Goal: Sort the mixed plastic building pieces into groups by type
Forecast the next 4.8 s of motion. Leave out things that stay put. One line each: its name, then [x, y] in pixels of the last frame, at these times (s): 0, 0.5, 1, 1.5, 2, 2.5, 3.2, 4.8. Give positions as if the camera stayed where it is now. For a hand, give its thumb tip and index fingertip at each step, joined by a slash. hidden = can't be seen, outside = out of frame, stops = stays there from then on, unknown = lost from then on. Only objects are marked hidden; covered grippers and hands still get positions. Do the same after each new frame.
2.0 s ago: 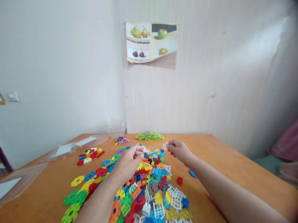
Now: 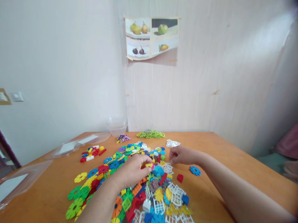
white lattice window piece: [168, 167] [168, 167] [168, 167] [168, 167] [168, 167] [168, 167] [176, 146] hidden
white lattice window piece: [170, 153] [173, 149] [174, 146] hidden hidden hidden hidden hidden
right hand: [172, 163]/[172, 160] [167, 165]/[168, 164] [177, 147]/[177, 145] [172, 151]/[168, 149] [172, 153]/[169, 150] [171, 171]/[170, 165] [177, 147]/[177, 143] unknown

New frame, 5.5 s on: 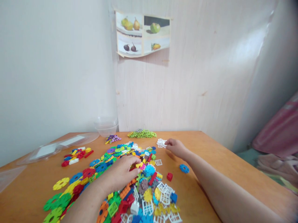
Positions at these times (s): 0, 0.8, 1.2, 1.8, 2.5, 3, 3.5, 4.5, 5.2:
white lattice window piece: [158, 162] [166, 146] [165, 145] hidden hidden hidden hidden hidden hidden
long red brick: [153, 179] [153, 179] [153, 179] [153, 179] [150, 174] [142, 159] [129, 145] hidden hidden
left hand: [142, 169]/[142, 168] [137, 167]/[139, 166] [138, 167]/[140, 164] [146, 178]/[148, 175] [145, 176]/[145, 174] [139, 159]/[142, 160] [125, 148]/[128, 146] unknown
right hand: [168, 148]/[165, 147] [168, 148]/[169, 148] [168, 148]/[168, 144] [160, 158]/[158, 157] [158, 174]/[159, 174] [149, 159]/[150, 159] [157, 164]/[158, 171] [160, 168]/[159, 169] [160, 169]/[159, 170]

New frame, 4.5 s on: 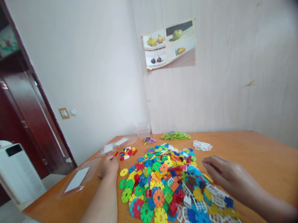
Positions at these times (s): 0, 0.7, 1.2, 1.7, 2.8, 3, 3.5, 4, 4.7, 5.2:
right hand: [206, 167]/[204, 168] [205, 168]/[203, 170] [203, 168]/[201, 171] [204, 169]/[202, 172] stops

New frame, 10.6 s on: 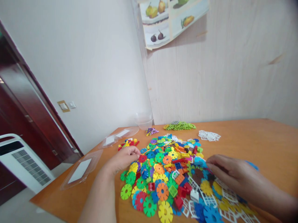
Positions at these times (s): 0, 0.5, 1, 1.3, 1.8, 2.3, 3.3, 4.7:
small red brick: hidden hidden hidden hidden hidden hidden [146, 171] [118, 143]
left hand: [139, 158]/[139, 157] [145, 154]/[144, 156] [142, 180]/[146, 174] [143, 178]/[146, 174] unknown

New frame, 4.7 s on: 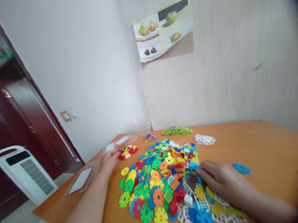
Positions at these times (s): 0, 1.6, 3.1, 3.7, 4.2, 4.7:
left hand: [119, 152]/[119, 152] [144, 189]/[145, 185] unknown

